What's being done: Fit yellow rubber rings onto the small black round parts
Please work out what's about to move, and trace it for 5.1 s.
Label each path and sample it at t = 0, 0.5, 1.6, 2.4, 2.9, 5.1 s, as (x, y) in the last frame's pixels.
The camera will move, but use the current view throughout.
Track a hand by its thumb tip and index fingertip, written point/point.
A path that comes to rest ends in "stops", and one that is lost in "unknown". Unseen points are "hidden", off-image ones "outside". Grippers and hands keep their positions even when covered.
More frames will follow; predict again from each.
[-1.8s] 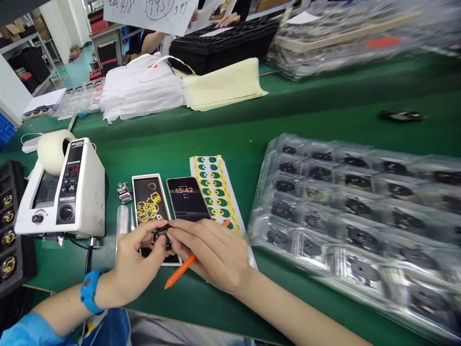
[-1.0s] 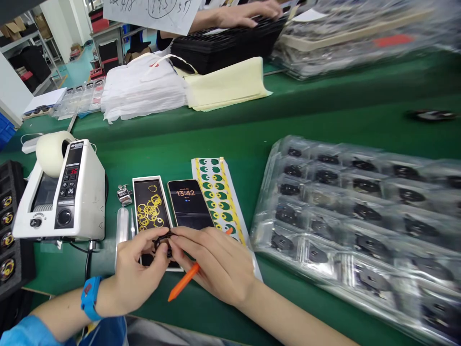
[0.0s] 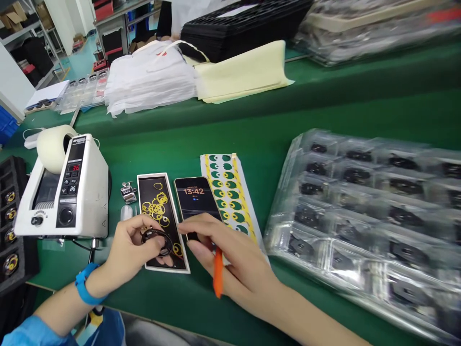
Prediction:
orange pointed stick: (218, 266) (208, 264) (203, 240) (199, 247) (203, 243) hidden
black round part: (156, 240) (162, 247) (172, 236) (173, 240) (170, 235) hidden
left hand: (167, 240)/(159, 236) (173, 252)/(163, 247) (184, 241)/(171, 239) (188, 244)/(172, 244) (179, 240)/(167, 240) (72, 262)/(79, 276)
right hand: (192, 243)/(177, 236) (175, 244)/(196, 273) (175, 236)/(196, 252) (176, 242)/(198, 256) (171, 236)/(189, 254) unknown

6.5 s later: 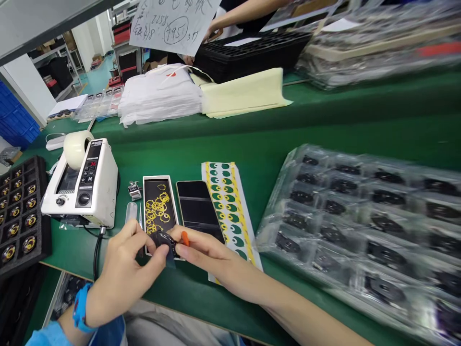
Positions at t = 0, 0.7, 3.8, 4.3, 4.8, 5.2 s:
orange pointed stick: (184, 239) (199, 236) hidden (217, 324) (211, 337) (183, 309)
black round part: (164, 242) (169, 249) (236, 153) stops
black round part: hidden hidden (50, 257) (134, 262) (153, 273) (157, 267)
yellow ring: hidden hidden (52, 255) (133, 261) (153, 272) (157, 266)
left hand: (160, 241)/(153, 259) (183, 246)/(192, 240) (37, 253)/(44, 243) (128, 271)/(131, 241) (148, 270)/(156, 248) (160, 269)/(161, 242)
right hand: (174, 240)/(181, 254) (187, 249)/(182, 254) unknown

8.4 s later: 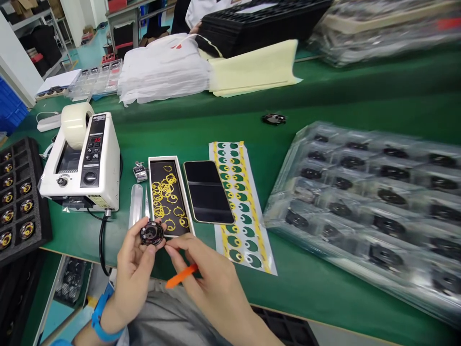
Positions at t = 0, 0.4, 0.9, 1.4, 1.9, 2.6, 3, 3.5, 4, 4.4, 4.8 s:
orange pointed stick: (183, 275) (169, 292) (456, 130) (434, 144) (211, 264) (251, 275) (219, 255) (211, 249) (193, 246) (191, 244) (188, 241)
black round part: (152, 234) (156, 236) (135, 235) (145, 233) (165, 242) (168, 247) (172, 250) (172, 248) (170, 245) stops
thin dark insert plate: hidden hidden hidden (390, 160) (180, 261) (187, 261) (175, 254) (173, 248) (171, 246) (170, 244) (168, 243)
left hand: (152, 241)/(147, 217) (162, 240)/(153, 218) (144, 238)/(133, 220) (151, 242)/(144, 216) (178, 253)/(171, 269) (169, 261)/(167, 231) (171, 264)/(175, 232) (172, 262)/(174, 228) (171, 259)/(175, 228) (171, 254)/(174, 227) (168, 252)/(173, 228)
right hand: (170, 248)/(165, 254) (161, 262)/(151, 263) (413, 148)/(419, 152) (364, 169)/(379, 175) (180, 260)/(182, 257) (192, 257)/(187, 265) (179, 249)/(182, 262) (179, 242)/(179, 255) (182, 241)/(177, 249) (179, 239)/(177, 246) (177, 236)/(175, 246)

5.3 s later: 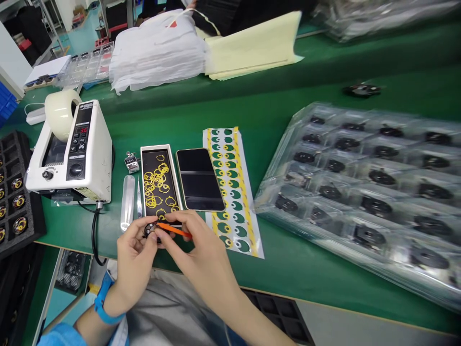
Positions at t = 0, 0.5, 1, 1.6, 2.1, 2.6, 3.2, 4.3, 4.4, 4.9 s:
orange pointed stick: (174, 230) (172, 232) (166, 232) (187, 292) (176, 261) (175, 264) (179, 266) (185, 272) (183, 276) (191, 261)
black round part: (153, 230) (149, 232) (147, 230) (151, 238) (150, 241) (152, 245) (153, 248) (148, 256) (146, 255) (152, 247)
left hand: (163, 230)/(159, 220) (155, 232)/(157, 235) (152, 229)/(151, 238) (159, 235)/(153, 234) (150, 242)/(155, 230) (154, 244)/(158, 234) (154, 246)/(160, 235) (153, 254)/(155, 250) (152, 255)/(154, 249) (161, 251)/(156, 225)
right hand: (165, 227)/(164, 227) (160, 228)/(162, 232) (159, 227)/(160, 237) (169, 250)/(156, 251) (164, 239)/(153, 241) (167, 244)/(154, 242) (166, 248)/(156, 245) (162, 250)/(161, 263) (162, 253)/(162, 267) (164, 247)/(173, 270)

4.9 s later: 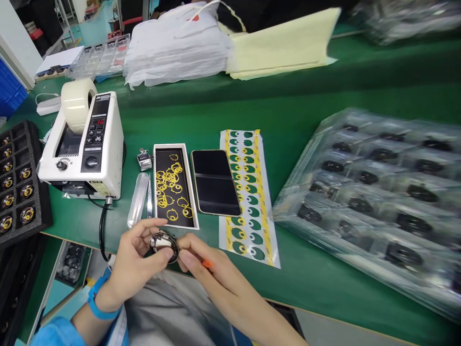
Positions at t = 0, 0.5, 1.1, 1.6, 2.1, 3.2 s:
orange pointed stick: (207, 264) (206, 260) (211, 247) (218, 245) (225, 242) (213, 240)
black round part: (164, 246) (164, 241) (177, 241) (180, 240) (183, 239) (176, 244)
piece of clear tape: hidden hidden hidden (72, 198) (137, 222) (182, 250)
left hand: (173, 251)/(169, 224) (175, 239)/(163, 235) (168, 257)/(189, 256) (69, 194)/(75, 207) (121, 220)/(122, 240) (176, 242)/(169, 260)
right hand: (179, 248)/(185, 271) (180, 245)/(183, 269) (184, 244)/(171, 238) unknown

